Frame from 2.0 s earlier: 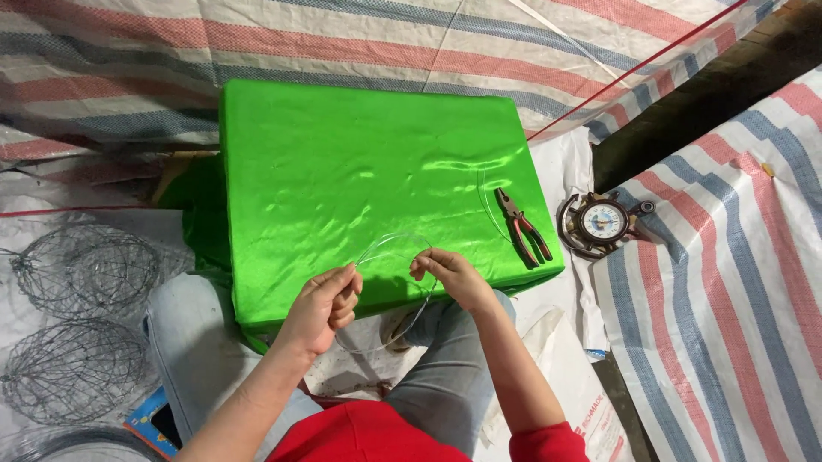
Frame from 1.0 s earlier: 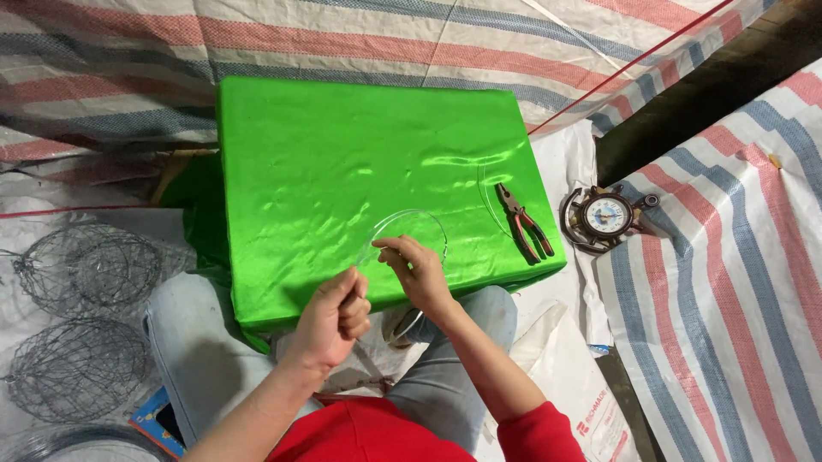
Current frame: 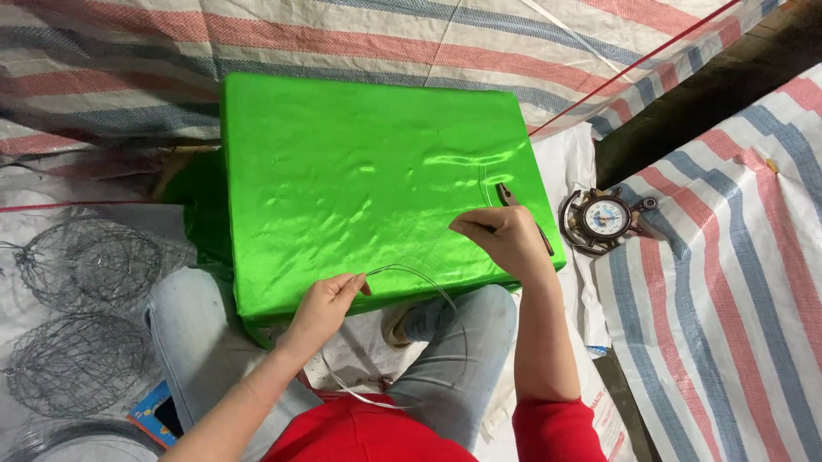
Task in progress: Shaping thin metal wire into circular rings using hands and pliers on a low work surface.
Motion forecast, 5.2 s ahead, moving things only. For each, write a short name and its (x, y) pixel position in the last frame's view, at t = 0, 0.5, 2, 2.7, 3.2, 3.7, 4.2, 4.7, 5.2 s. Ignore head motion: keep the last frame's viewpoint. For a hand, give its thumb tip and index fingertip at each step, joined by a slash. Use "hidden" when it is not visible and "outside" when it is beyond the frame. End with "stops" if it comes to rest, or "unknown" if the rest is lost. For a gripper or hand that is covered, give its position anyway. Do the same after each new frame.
thin silver wire ring: (393, 336) (384, 341) (388, 326) (386, 345) (389, 357) (411, 246) (398, 207) (389, 218) (385, 212)
left hand: (362, 275)/(369, 301) (355, 307)/(377, 308) (347, 268)/(370, 271) (390, 307)/(393, 321) (401, 312)/(410, 327) (394, 213)/(412, 222) (383, 194)/(393, 192) (381, 180)/(396, 172) (377, 184)/(392, 177)
right hand: (461, 228)/(459, 222) (450, 250)/(446, 246) (440, 263)/(426, 265) (420, 289)/(412, 292) (420, 306)/(415, 306) (426, 207)/(430, 201) (411, 184)/(411, 185) (414, 175)/(410, 165) (415, 183)/(403, 173)

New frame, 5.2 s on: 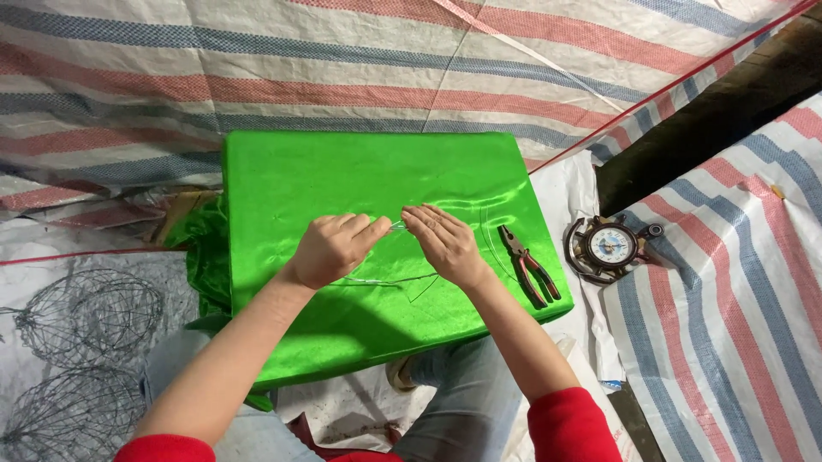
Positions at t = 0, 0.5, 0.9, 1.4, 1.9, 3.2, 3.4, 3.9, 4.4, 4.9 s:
thin silver wire ring: (383, 254) (386, 265) (382, 259) (392, 272) (395, 270) (404, 279) (386, 270) (390, 256) (385, 244) (381, 249)
left hand: (374, 226)/(389, 218) (378, 226)/(394, 215) (368, 216)/(372, 212) (383, 239)/(388, 239) (377, 222)/(379, 220) (378, 240)/(377, 239) (380, 244)/(379, 241) (363, 229)/(365, 220) (329, 192)/(333, 197) (353, 206)/(348, 206)
right hand: (412, 226)/(399, 216) (399, 228)/(390, 222) (407, 222)/(402, 209) (425, 231)/(414, 231) (403, 246)/(397, 235) (412, 231)/(410, 230) (411, 221)/(411, 213) (392, 199)/(385, 193) (447, 200)/(431, 201) (364, 235)/(351, 234)

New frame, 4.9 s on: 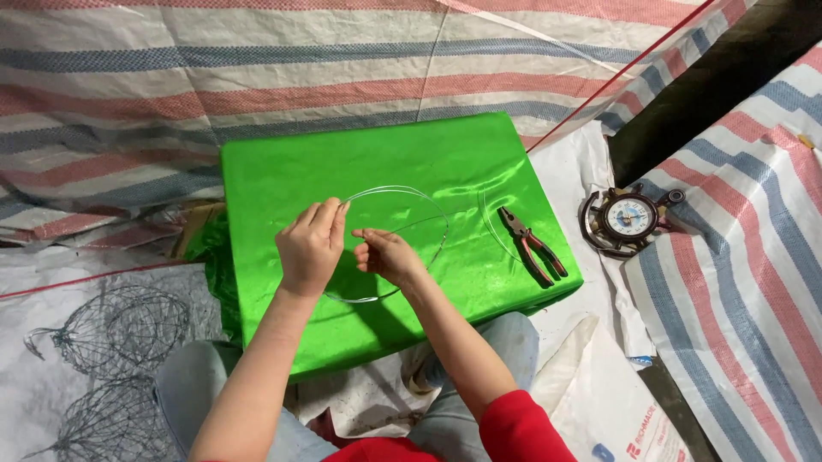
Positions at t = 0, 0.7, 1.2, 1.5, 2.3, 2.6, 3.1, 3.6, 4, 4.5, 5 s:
thin silver wire ring: (381, 244) (368, 238) (369, 247) (368, 297) (367, 278) (388, 299) (364, 282) (371, 280) (375, 311) (383, 291) (387, 317)
left hand: (344, 203)/(340, 204) (325, 188)/(323, 191) (318, 192)/(316, 191) (344, 228)/(346, 227) (345, 233)/(350, 237) (367, 243)/(372, 254) (370, 255)/(373, 264) (356, 263)/(356, 259) (376, 262)/(383, 257) (369, 257)/(376, 246) (363, 250)/(378, 244)
right hand: (367, 232)/(355, 232) (329, 278)/(318, 264) (425, 216)/(426, 254) (471, 182)/(473, 227) (450, 210)/(455, 193) (402, 226)/(408, 220) (408, 248)/(416, 250) (394, 259)/(403, 270) (391, 260)/(396, 262) (406, 244)/(398, 238) (403, 258)/(397, 253)

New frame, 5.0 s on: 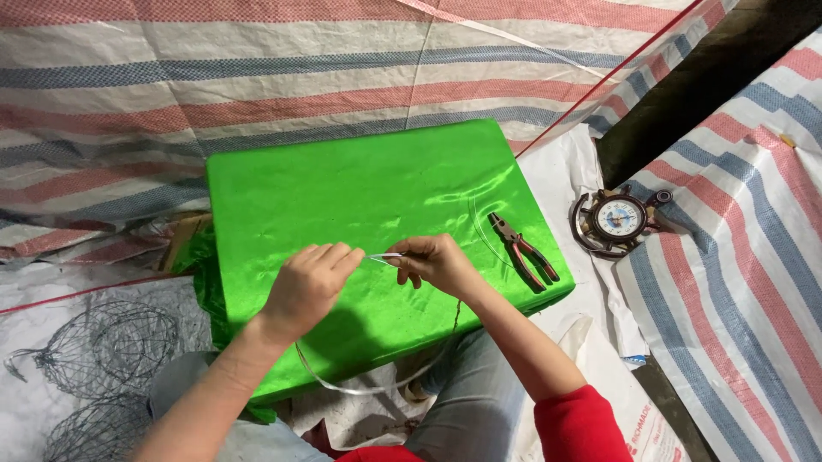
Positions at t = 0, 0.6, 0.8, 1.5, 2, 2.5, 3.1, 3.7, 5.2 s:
thin silver wire ring: (378, 323) (369, 268) (378, 270) (371, 270) (361, 277) (354, 304) (326, 260) (346, 288) (372, 316)
left hand: (351, 256)/(367, 250) (343, 226)/(346, 234) (344, 224)/(350, 233) (346, 228)/(350, 234) (331, 220)/(334, 230) (340, 227)/(340, 226) (321, 193)/(326, 189) (335, 223)/(334, 222) (368, 263)/(378, 256)
right hand: (392, 263)/(386, 258) (394, 259)/(385, 250) (387, 226)/(400, 193) (387, 189)/(391, 163) (420, 274)/(389, 270) (430, 225)/(400, 221) (407, 193)/(378, 178) (406, 219)/(396, 214) (406, 282)/(401, 240)

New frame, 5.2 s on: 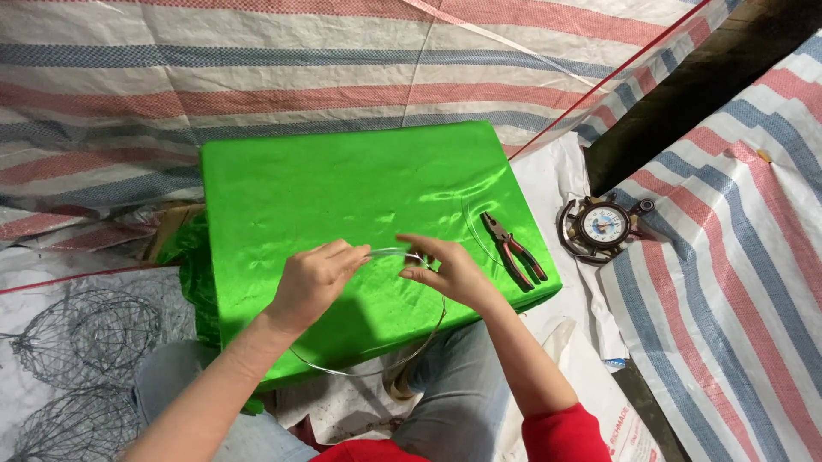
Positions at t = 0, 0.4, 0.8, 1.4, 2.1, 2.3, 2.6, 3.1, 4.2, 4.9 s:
thin silver wire ring: (366, 312) (372, 291) (341, 277) (352, 333) (363, 328) (367, 303) (376, 313) (365, 316) (336, 299) (352, 322)
left hand: (364, 258)/(373, 252) (348, 244)/(353, 240) (315, 231)/(320, 233) (344, 255)/(351, 255) (377, 276)/(384, 280) (370, 274)/(379, 281) (361, 263)/(369, 271) (357, 262)/(368, 254) (321, 234)/(321, 248) (346, 255)/(350, 265)
right hand: (400, 279)/(396, 236) (388, 253)/(413, 214) (412, 273)/(394, 273) (456, 240)/(440, 238) (452, 242)/(436, 242) (442, 246)/(426, 247) (438, 261)/(420, 259) (427, 275)/(414, 257) (373, 285)/(353, 278) (429, 253)/(422, 253)

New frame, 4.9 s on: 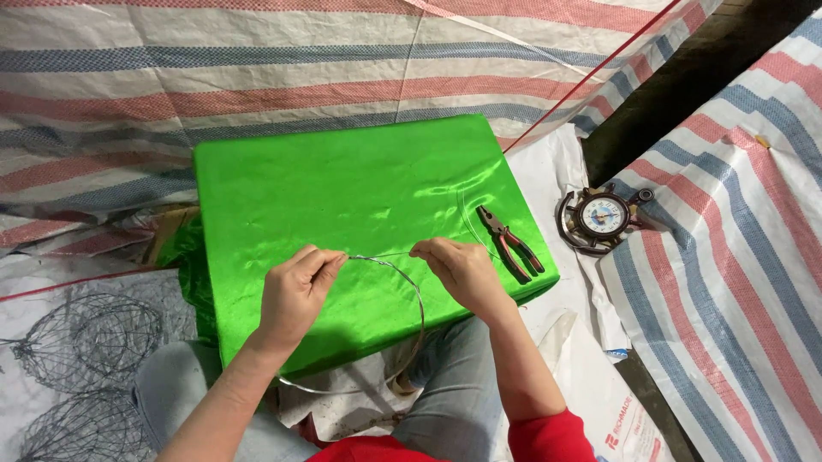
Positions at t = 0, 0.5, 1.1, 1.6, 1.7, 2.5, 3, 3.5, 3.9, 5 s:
thin silver wire ring: (347, 323) (340, 299) (343, 286) (348, 284) (350, 284) (353, 283) (350, 311) (359, 304) (374, 318) (362, 316)
left hand: (340, 256)/(344, 266) (335, 257)/(339, 268) (343, 258)/(347, 272) (349, 260)/(353, 272) (347, 260)/(351, 272) (343, 281)/(342, 285) (366, 262)/(368, 249) (354, 256)/(353, 246) (356, 259)/(354, 251) (364, 275)/(368, 275)
right hand: (423, 252)/(416, 252) (409, 238)/(405, 236) (380, 230)/(392, 202) (383, 229)/(370, 198) (382, 232)/(366, 202) (395, 280)/(409, 295) (374, 266)/(383, 284) (385, 277)/(391, 250) (396, 253)/(392, 259) (392, 261)/(385, 261)

